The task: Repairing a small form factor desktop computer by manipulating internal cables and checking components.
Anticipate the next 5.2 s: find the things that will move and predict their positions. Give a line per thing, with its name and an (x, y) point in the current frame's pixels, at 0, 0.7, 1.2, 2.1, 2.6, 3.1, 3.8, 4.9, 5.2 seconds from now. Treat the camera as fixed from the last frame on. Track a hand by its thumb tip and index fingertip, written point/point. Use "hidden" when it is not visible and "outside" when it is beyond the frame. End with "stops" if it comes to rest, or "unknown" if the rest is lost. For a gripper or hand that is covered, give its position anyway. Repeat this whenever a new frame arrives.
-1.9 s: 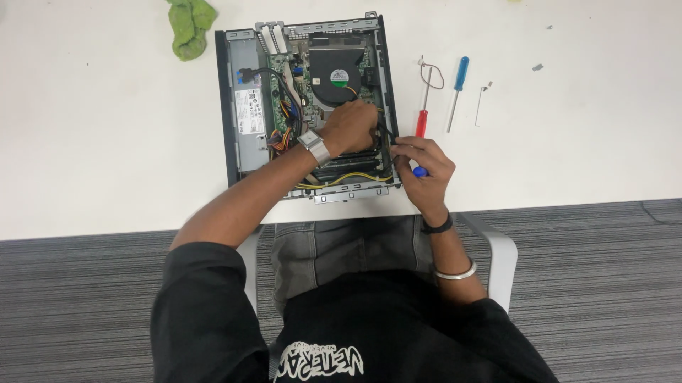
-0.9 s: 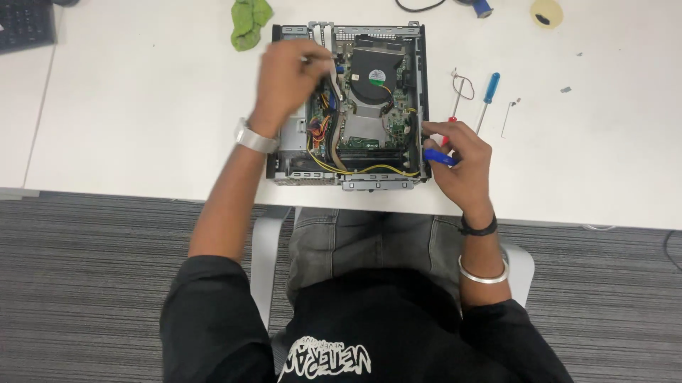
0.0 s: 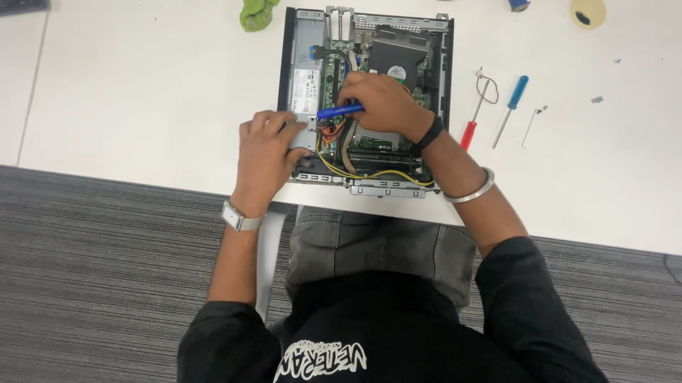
large dark blue screwdriver: (352, 109) (350, 151) (352, 165) (496, 169) (429, 106) (431, 91) (431, 94) (432, 97) (433, 90)
black blower fan with heatsink: (396, 64) (396, 64) (396, 64) (413, 87) (407, 78) (406, 70) (406, 71) (406, 74) (407, 68)
left hand: (306, 154)/(303, 127) (304, 155)/(301, 144) (311, 171)/(301, 174) (387, 143)/(385, 120) (386, 122)/(384, 55) (385, 109)/(386, 61) (362, 124)/(372, 71) (368, 114)/(366, 104) (372, 112)/(365, 104)
right hand: (352, 118)/(347, 112) (336, 163)/(352, 154) (338, 177)/(344, 169) (501, 144)/(492, 132) (410, 116)/(429, 71) (415, 101)/(426, 61) (421, 100)/(424, 60) (425, 98)/(425, 63) (426, 94)/(427, 58)

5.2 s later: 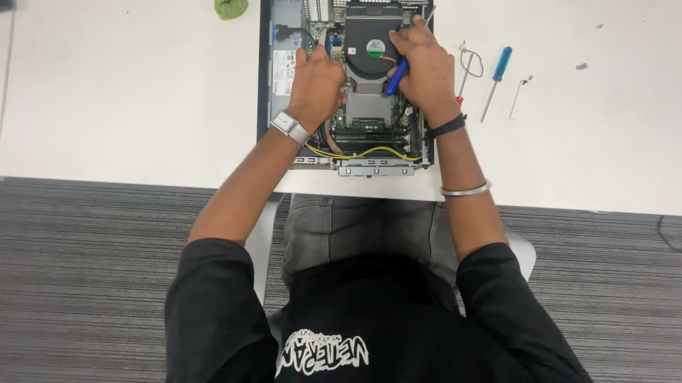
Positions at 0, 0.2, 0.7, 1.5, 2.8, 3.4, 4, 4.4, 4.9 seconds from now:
large dark blue screwdriver: (401, 69) (399, 72) (403, 75) (401, 82) (579, 89) (584, 91) (493, 76) (453, 59) (408, 59)
left hand: (341, 98)/(333, 90) (344, 101)/(336, 90) (340, 104)/(335, 89) (333, 103)/(337, 101) (338, 117)/(341, 99) (341, 115)/(341, 98) (332, 122)/(331, 110) (316, 106)/(313, 96) (311, 106)/(315, 96)
right hand: (394, 74)/(390, 35) (394, 74)/(390, 35) (394, 77)/(392, 39) (393, 82)/(392, 41) (563, 78)/(564, 82) (568, 78)/(567, 82) (474, 68)/(473, 71) (433, 59)/(431, 61) (395, 60)/(397, 55)

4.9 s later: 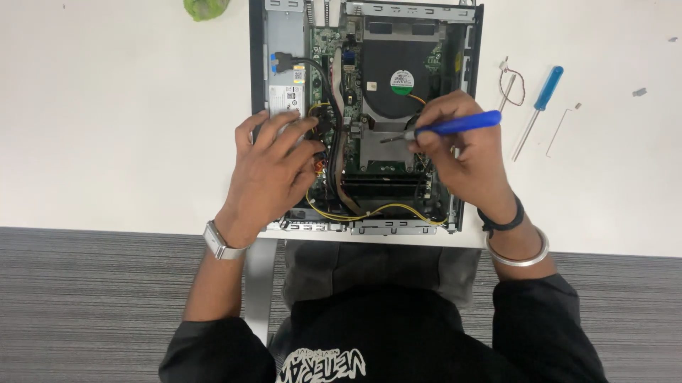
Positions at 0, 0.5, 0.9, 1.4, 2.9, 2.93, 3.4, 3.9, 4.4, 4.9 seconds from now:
large dark blue screwdriver: (445, 128) (370, 89) (365, 85) (365, 85) (474, 32) (473, 32) (468, 38) (612, 67) (657, 138) (516, 173)
left hand: (313, 166)/(318, 153) (313, 162)/(318, 147) (315, 160)/(319, 147) (316, 158)/(320, 146) (310, 166)/(318, 151) (310, 165)/(319, 151) (309, 164)/(319, 152) (342, 174)/(333, 136) (378, 114)/(411, 82) (388, 187)/(407, 115)
right hand: (427, 130)/(430, 116) (353, 105)/(356, 87) (347, 106)/(350, 91) (345, 106)/(350, 89) (492, 19)/(471, 25) (494, 18)/(472, 25) (484, 27)/(466, 31) (647, 76)/(579, 81) (650, 121)/(625, 134) (490, 172)/(495, 163)

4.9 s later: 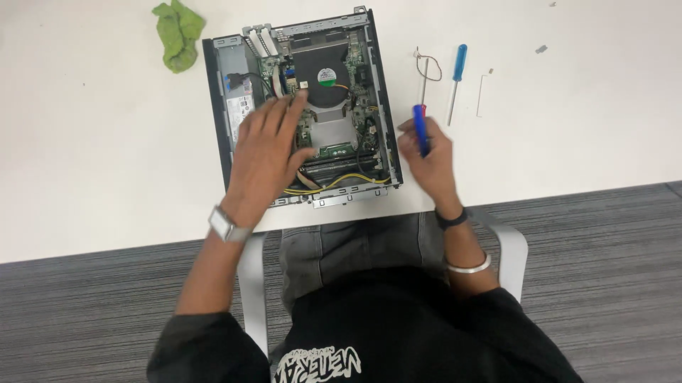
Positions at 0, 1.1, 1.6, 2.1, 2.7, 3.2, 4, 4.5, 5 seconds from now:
open desktop computer case: (304, 110) (264, 88) (269, 76) (268, 78) (276, 82) (274, 88) (297, 113) (300, 107) (300, 107)
large dark blue screwdriver: (422, 133) (383, 116) (435, 37) outside (271, 82) (298, 74) (358, 103) (351, 138) (345, 131)
thin looped wire with white connector: (428, 67) (428, 67) (428, 54) (393, 18) (265, 113) hidden hidden (342, 100) (341, 100)
black blower fan with heatsink: (323, 77) (323, 77) (323, 77) (323, 77) (323, 77) (323, 77) (323, 77) (331, 138) (334, 134)
left hand: (318, 159)/(310, 95) (191, 48)/(186, 28) (225, 111)/(221, 102) (210, 152)/(207, 144) (269, 119)/(260, 109) (219, 138)/(169, 96) (234, 132)/(194, 81) (284, 180)/(269, 166) (276, 166)/(269, 164)
right hand: (402, 137)/(404, 129) (368, 116)/(374, 118) (431, 52)/(434, 46) (406, 11)/(398, 7) (269, 114)/(265, 105) (295, 80)/(283, 72) (349, 103)/(338, 97) (341, 139)/(334, 105) (337, 157)/(335, 100)

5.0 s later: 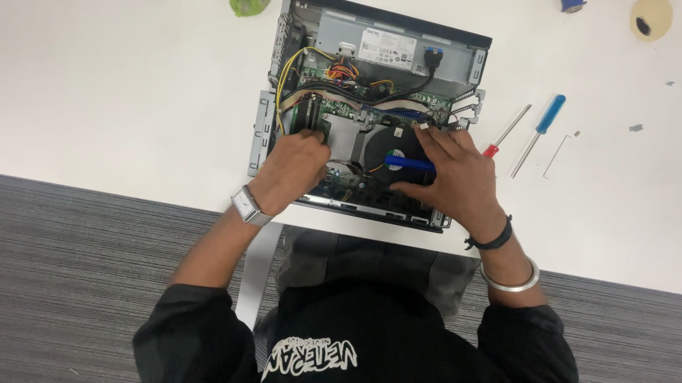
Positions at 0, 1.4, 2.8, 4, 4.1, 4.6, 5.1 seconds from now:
large dark blue screwdriver: (416, 164) (416, 166) (384, 149) (379, 133) (382, 130) (385, 130) (503, 154)
thin looped wire with white connector: (423, 127) (421, 132) hidden hidden hidden hidden (488, 122)
left hand: (322, 169)/(316, 165) (315, 158)/(313, 159) (327, 131)/(316, 130) (339, 143)/(326, 101) (340, 145)/(328, 102) (344, 158)/(329, 109) (355, 157)/(346, 118)
right hand: (395, 187)/(418, 126) (404, 194)/(415, 130) (366, 161)/(373, 134) (366, 154)/(382, 131) (367, 152)/(382, 130) (370, 148)/(382, 130) (478, 144)/(475, 141)

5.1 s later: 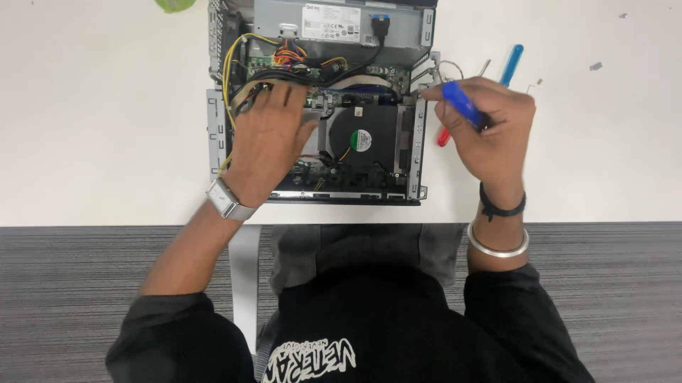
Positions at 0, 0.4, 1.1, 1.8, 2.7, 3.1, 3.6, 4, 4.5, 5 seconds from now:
large dark blue screwdriver: (465, 106) (443, 153) (458, 151) (455, 145) (387, 145) (375, 150) (376, 151) (376, 130) (375, 128) (500, 115)
thin looped wire with white connector: (443, 74) (440, 120) (447, 125) hidden (382, 99) (369, 95) (368, 101) (374, 93) (376, 95) (460, 90)
black blower fan with heatsink: (360, 135) (374, 144) (377, 137) (383, 133) (361, 126) (364, 132) stops
left hand: (321, 135)/(303, 95) (381, 180)/(392, 103) (382, 167)/(393, 95) (382, 164)/(395, 91) (322, 161)/(301, 135) (294, 145)/(290, 94) (284, 125)/(284, 111) (280, 106)/(285, 108) (283, 104)/(286, 104) (303, 117)/(299, 107)
right hand: (438, 100)/(435, 98) (426, 144)/(430, 132) (425, 140)/(439, 120) (424, 139)/(440, 112) (377, 167)/(380, 102) (370, 170)/(368, 98) (369, 169)/(369, 99) (373, 166)/(374, 96) (376, 168)/(373, 98) (463, 107)/(455, 94)

